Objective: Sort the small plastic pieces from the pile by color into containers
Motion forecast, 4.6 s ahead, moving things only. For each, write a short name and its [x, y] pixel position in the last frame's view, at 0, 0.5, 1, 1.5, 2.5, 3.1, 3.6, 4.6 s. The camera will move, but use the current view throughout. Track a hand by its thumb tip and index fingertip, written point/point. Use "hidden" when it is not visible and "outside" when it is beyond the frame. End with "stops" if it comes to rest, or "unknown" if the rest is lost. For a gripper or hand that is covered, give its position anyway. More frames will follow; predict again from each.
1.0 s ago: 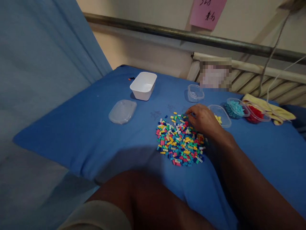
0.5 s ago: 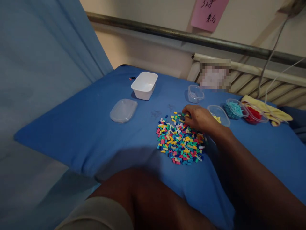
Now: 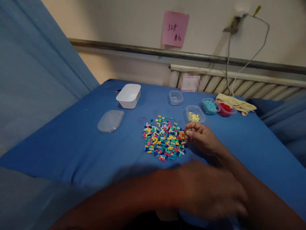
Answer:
small pale yellow plastic piece: [188, 132] [186, 132] [183, 130] [183, 130] [188, 129] [183, 132] [183, 130] [182, 128]
left hand: [242, 208]/[237, 196] [186, 137]/[189, 135] [183, 133]/[186, 129] [181, 134]/[185, 129] [159, 115]/[161, 110] [159, 120]/[160, 121] [180, 129]/[179, 129] [181, 127]/[177, 127]
right hand: [187, 133]/[186, 129] [186, 133]/[184, 128] [185, 132]/[185, 131] [184, 131]/[184, 130] [188, 128]/[187, 127] [182, 133]/[183, 130] [182, 130]/[182, 129] [180, 131]/[181, 129]

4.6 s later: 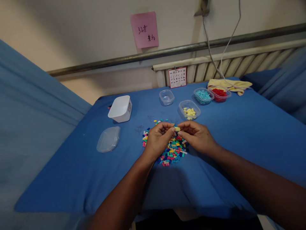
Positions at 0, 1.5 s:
left hand: [176, 129]/[174, 128] [156, 120]/[158, 118]
right hand: [177, 133]/[177, 129] [189, 125]/[184, 121]

